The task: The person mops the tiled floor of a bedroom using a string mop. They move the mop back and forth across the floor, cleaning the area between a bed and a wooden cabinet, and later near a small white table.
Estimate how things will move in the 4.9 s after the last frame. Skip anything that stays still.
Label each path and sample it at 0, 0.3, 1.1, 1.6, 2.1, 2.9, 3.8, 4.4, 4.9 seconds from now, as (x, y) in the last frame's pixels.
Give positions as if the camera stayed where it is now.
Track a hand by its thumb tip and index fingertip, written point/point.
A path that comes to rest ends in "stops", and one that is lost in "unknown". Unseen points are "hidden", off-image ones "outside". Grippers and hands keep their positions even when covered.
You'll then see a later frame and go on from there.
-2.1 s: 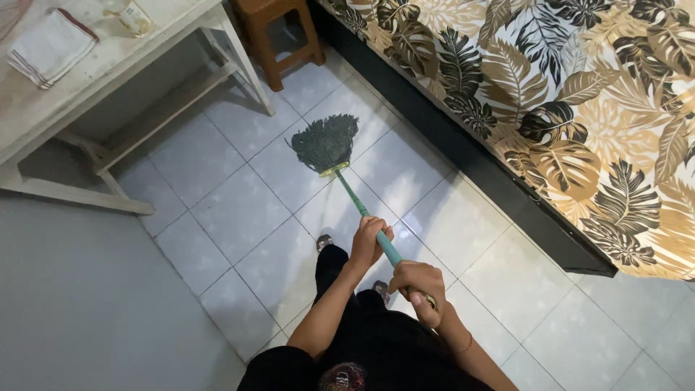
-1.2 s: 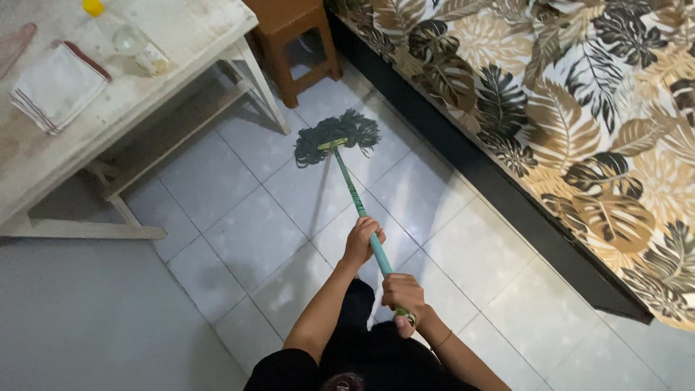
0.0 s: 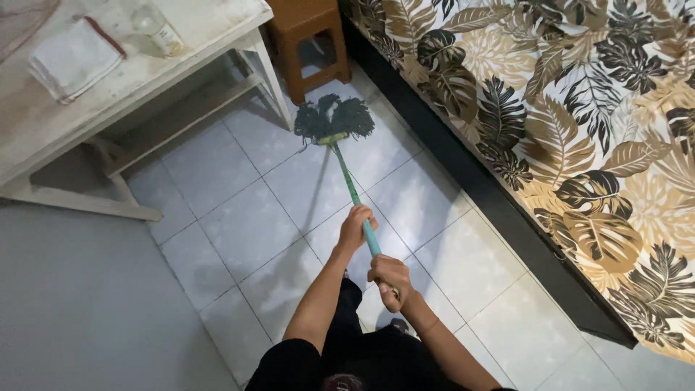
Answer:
green-handled string mop: (350, 184) (375, 224) (400, 277) (360, 205) (319, 162) (360, 235) (396, 322) (332, 264) (310, 232)
left hand: (377, 219)/(370, 223) (401, 250)/(392, 256) (429, 303)/(420, 311) (392, 237)/(385, 245) (351, 202)/(342, 204) (387, 260)/(379, 265) (424, 339)/(416, 349) (361, 291)/(353, 298) (342, 278)/(336, 281)
right hand: (379, 283)/(365, 285) (430, 335)/(406, 331) outside (420, 319)/(402, 309) (338, 261)/(333, 258) (402, 353)/(386, 352) outside outside (321, 382)/(320, 380)

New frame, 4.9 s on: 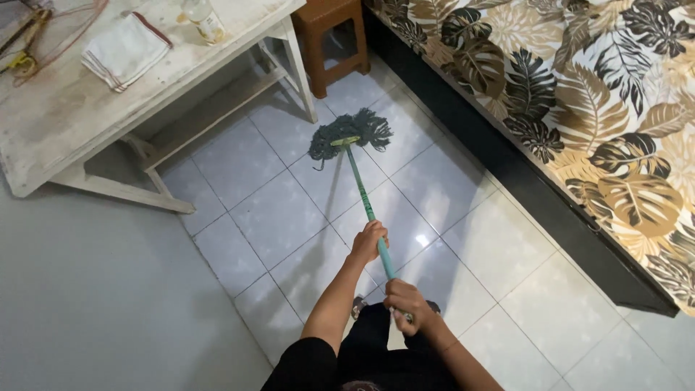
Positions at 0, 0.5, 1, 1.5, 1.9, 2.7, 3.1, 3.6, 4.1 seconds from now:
green-handled string mop: (362, 189) (391, 215) (449, 282) (405, 301) (345, 268) (277, 221) (306, 259) (359, 302) (344, 286)
left hand: (387, 240)/(382, 243) (426, 249)/(420, 250) (488, 284)/(480, 284) (433, 301)/(431, 319) (385, 279)/(381, 290) (325, 232)/(321, 239) (354, 272)/(351, 283) (397, 311)/(390, 326) (385, 300)/(380, 312)
right hand: (392, 310)/(388, 313) (470, 326)/(447, 326) (648, 374)/(588, 363) outside (455, 377)/(445, 373) (336, 302)/(331, 294) (371, 382)/(366, 362) outside outside/(425, 390)

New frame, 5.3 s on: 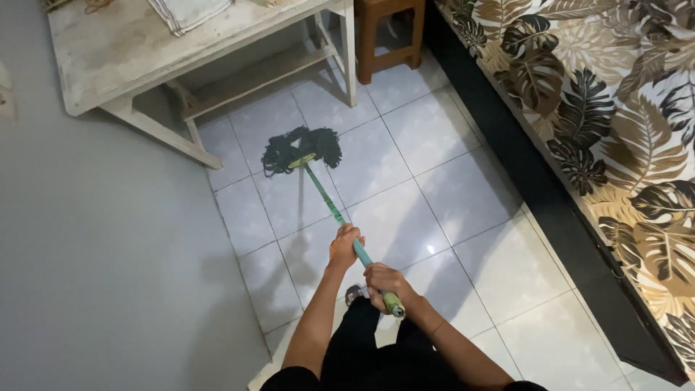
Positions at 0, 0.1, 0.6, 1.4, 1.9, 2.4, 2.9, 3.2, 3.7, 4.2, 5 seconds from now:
green-handled string mop: (327, 199) (332, 204) (372, 272) (363, 261) (298, 205) (290, 194) (322, 259) (343, 325) (346, 369) (292, 311) (236, 245)
left hand: (365, 237)/(358, 241) (370, 240)/(362, 243) (402, 293)/(397, 301) (401, 293)/(395, 299) (339, 247)/(332, 252) (333, 239)/(326, 244) (367, 286)/(359, 292) (391, 339)/(385, 342) (394, 375)/(390, 382) (347, 333)/(343, 338) (285, 277)/(280, 283)
right hand: (364, 285)/(372, 296) (372, 290)/(380, 303) (424, 383)/(444, 390) (432, 379)/(434, 381) (328, 300)/(325, 307) (309, 292)/(318, 300) (359, 376)/(374, 386) outside outside outside (253, 342)/(262, 350)

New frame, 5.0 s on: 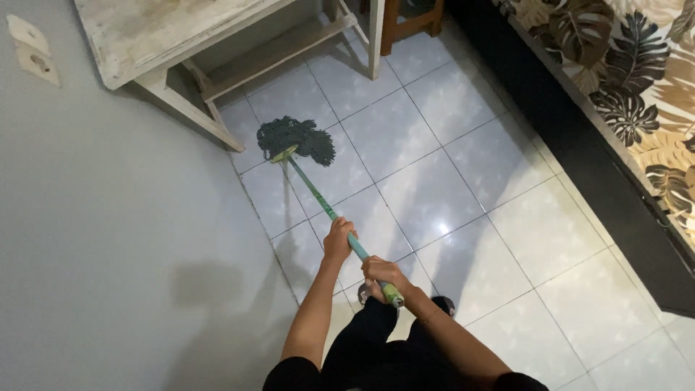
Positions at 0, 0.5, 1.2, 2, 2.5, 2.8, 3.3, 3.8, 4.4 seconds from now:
green-handled string mop: (317, 194) (355, 235) (412, 284) (282, 202) (260, 187) (276, 221) (317, 287) (295, 195) (284, 120)
left hand: (356, 232)/(352, 237) (394, 262)/(388, 266) (448, 297)/(442, 301) (328, 237)/(324, 246) (306, 220)/(300, 225) (318, 255)/(311, 263) (353, 310)/(345, 324) (331, 234)/(322, 244) (321, 164)/(316, 168)
right hand: (364, 278)/(370, 288) (420, 328)/(424, 338) (525, 378)/(518, 384) (329, 286)/(336, 292) (284, 258)/(295, 270) (301, 319)/(307, 329) outside (305, 293)/(307, 299) (298, 176)/(292, 187)

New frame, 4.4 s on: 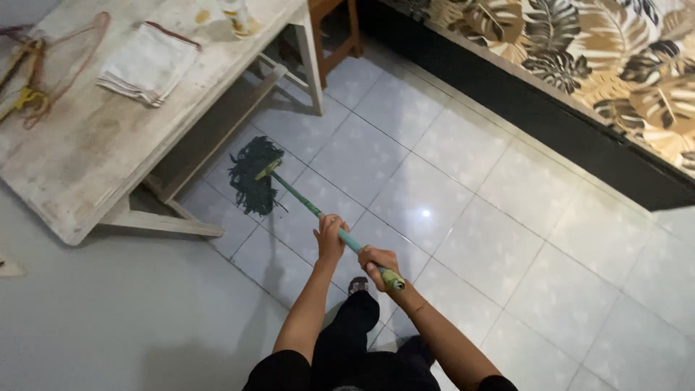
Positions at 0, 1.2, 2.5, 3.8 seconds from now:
green-handled string mop: (304, 201) (414, 313) (380, 194) (348, 263)
left hand: (345, 224)/(341, 230) (448, 346)/(442, 353) (394, 226)/(386, 229) (365, 293)/(353, 298)
right hand: (366, 258)/(361, 270) outside (380, 273)/(366, 276) outside

